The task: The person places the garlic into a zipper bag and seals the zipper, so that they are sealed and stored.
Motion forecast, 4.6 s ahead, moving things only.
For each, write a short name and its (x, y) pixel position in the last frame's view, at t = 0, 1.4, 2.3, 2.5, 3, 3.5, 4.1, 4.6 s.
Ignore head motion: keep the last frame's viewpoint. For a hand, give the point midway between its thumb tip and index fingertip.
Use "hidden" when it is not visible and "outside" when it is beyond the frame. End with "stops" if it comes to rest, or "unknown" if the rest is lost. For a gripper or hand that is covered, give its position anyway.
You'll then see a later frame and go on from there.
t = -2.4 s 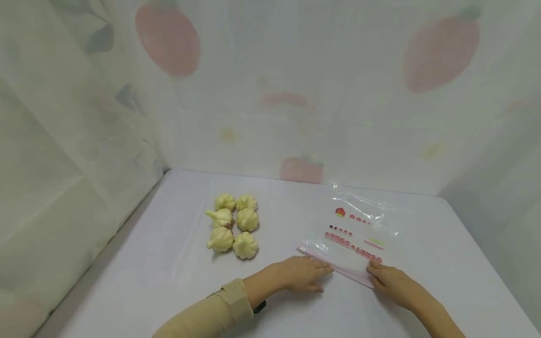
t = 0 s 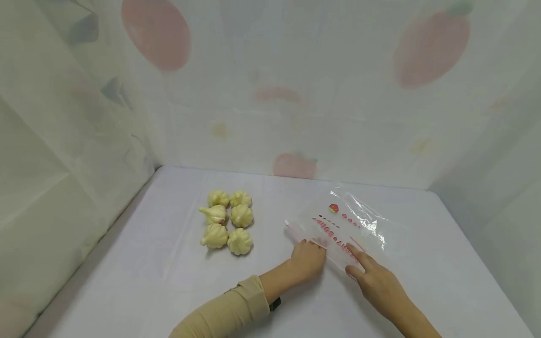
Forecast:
left hand: (317, 252) (318, 260) (320, 273) (320, 276) (321, 276) (323, 279) (327, 274) (308, 262)
right hand: (345, 271) (361, 247) (364, 247) (359, 244) (357, 240) (355, 239) (355, 239) (361, 236)

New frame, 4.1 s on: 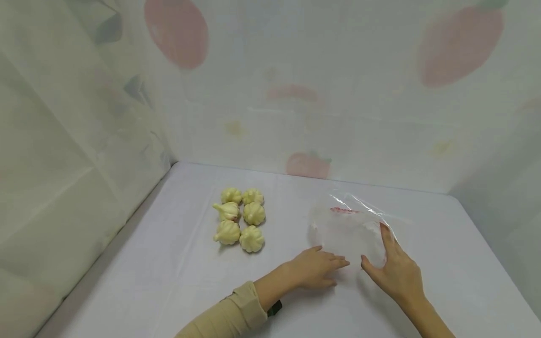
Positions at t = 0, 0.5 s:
left hand: (338, 276) (319, 263)

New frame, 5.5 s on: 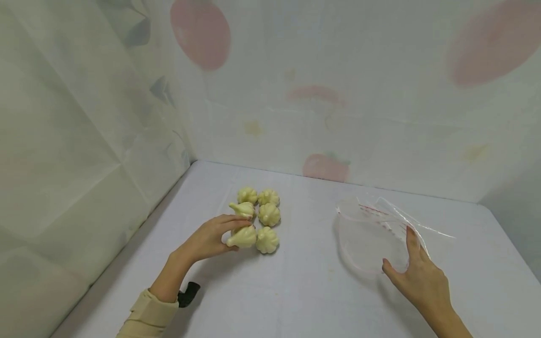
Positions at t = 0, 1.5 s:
pale garlic bulb: (244, 237) (259, 234)
left hand: (237, 239) (252, 236)

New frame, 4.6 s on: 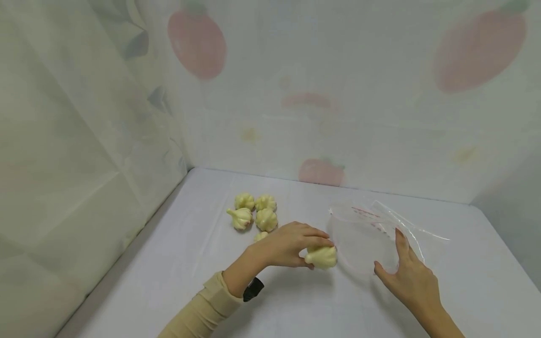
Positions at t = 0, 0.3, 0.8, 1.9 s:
pale garlic bulb: (322, 256) (327, 258) (335, 260) (348, 254)
left hand: (318, 259) (322, 261) (329, 263) (344, 257)

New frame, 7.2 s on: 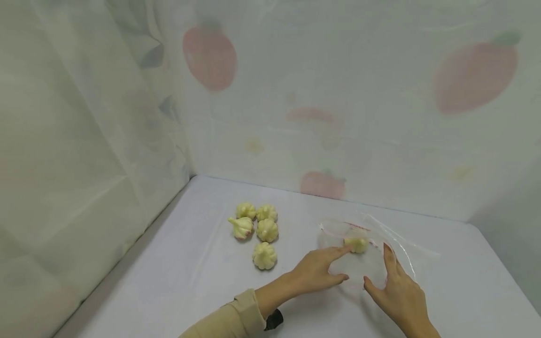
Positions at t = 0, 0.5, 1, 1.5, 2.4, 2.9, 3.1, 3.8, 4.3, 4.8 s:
left hand: (345, 263) (331, 265) (313, 259) (291, 258) (266, 254) (266, 256) (263, 255) stops

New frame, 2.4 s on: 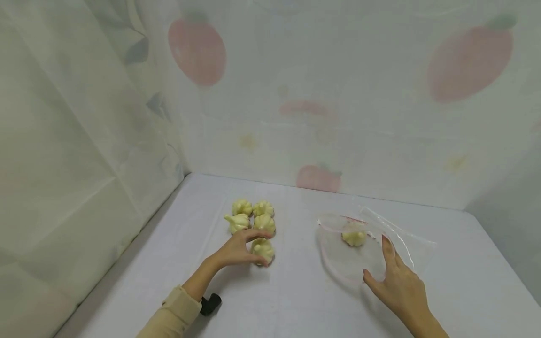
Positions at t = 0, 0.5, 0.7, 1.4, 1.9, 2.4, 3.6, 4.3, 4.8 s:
pale garlic bulb: (263, 251) (263, 252) (261, 251) (259, 251) (259, 251) (258, 251) (260, 246) (269, 246) (276, 247)

